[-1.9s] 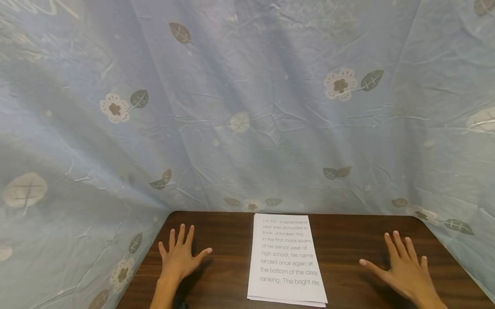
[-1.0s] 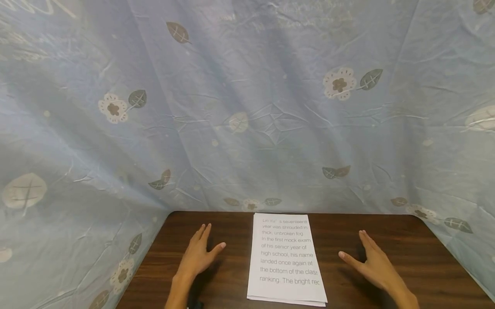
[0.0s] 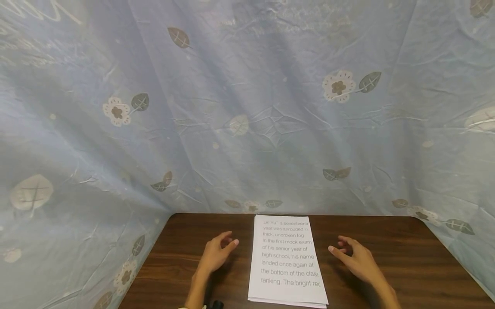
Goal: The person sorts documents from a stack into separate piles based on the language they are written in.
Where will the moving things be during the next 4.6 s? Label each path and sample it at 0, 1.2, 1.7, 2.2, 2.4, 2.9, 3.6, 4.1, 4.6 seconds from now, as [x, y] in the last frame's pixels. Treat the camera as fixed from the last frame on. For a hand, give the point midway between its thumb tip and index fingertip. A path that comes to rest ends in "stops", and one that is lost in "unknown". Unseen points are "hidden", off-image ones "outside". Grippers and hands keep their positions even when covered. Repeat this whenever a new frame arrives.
white sheet with English text: [285, 255] [285, 255] [285, 254] [284, 254] [284, 253] [285, 252] [297, 251] [312, 252] [324, 255]
left hand: [234, 236] [253, 241] [255, 244] [255, 241] [255, 241] [255, 241] [264, 242] [278, 243] [289, 244]
right hand: [333, 241] [313, 249] [313, 252] [312, 250] [312, 248] [311, 246] [325, 246] [341, 248] [354, 250]

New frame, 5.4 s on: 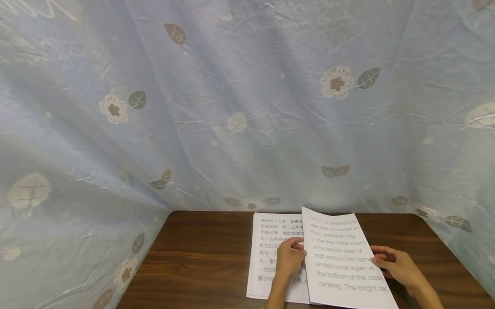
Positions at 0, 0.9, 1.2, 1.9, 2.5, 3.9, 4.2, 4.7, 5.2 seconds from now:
white sheet with English text: [338, 256] [353, 257] stops
left hand: [303, 245] [319, 247] [320, 248] [322, 249] [322, 249] [306, 249] [299, 248] [278, 243] [260, 241]
right hand: [369, 252] [383, 253] [384, 254] [387, 254] [386, 255] [368, 251] [356, 249] [341, 248] [327, 247]

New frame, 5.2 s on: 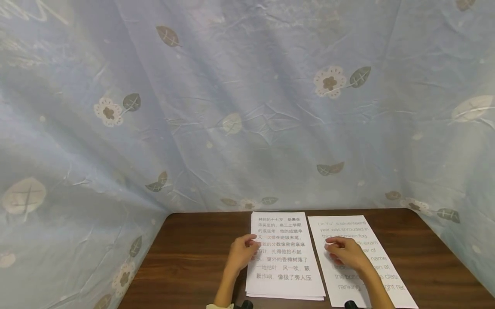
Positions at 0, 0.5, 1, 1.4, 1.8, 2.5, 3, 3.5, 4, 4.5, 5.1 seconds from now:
white sheet with Chinese text: [282, 251] [282, 251] [282, 251] [282, 250] [282, 250] [282, 250] [282, 250] [281, 249] [281, 246] [279, 246] [266, 248]
left hand: [258, 240] [248, 239] [249, 241] [250, 242] [251, 244] [251, 244] [251, 243] [253, 241] [252, 242] [249, 242] [236, 244]
right hand: [324, 243] [312, 242] [312, 244] [311, 247] [310, 248] [310, 247] [309, 247] [307, 245] [309, 242] [307, 243] [295, 245]

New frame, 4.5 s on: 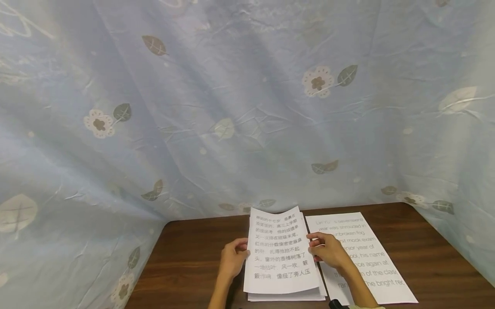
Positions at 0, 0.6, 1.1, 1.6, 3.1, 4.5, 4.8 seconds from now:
white sheet with Chinese text: [278, 248] [265, 250] [256, 251] [245, 252] [214, 257] stops
left hand: [248, 246] [235, 249] [225, 250] [215, 253] [185, 258] stops
right hand: [306, 243] [294, 245] [285, 246] [275, 248] [243, 254] stops

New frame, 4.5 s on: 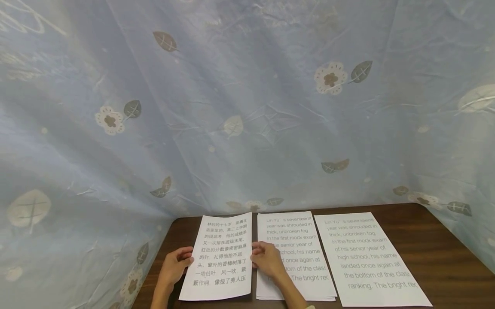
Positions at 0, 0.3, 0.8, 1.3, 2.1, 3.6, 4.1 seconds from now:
left hand: [193, 253] [193, 253] [192, 253] [192, 251] [206, 248] [245, 241] [253, 240]
right hand: [250, 250] [250, 250] [251, 250] [251, 251] [265, 248] [305, 242] [315, 241]

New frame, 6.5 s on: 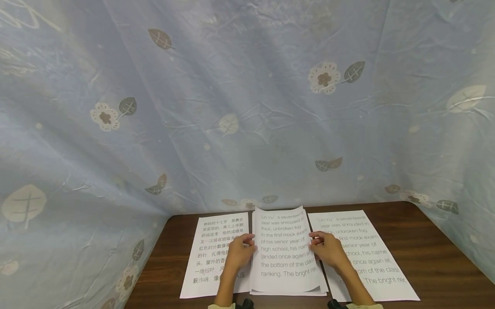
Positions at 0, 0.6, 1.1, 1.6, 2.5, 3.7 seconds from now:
white sheet with English text: [283, 246] [282, 244] [281, 241] [281, 240] [296, 240] [326, 243]
left hand: [255, 240] [253, 239] [251, 237] [250, 236] [264, 239] [291, 240]
right hand: [308, 240] [309, 239] [310, 238] [311, 237] [326, 236] [356, 239]

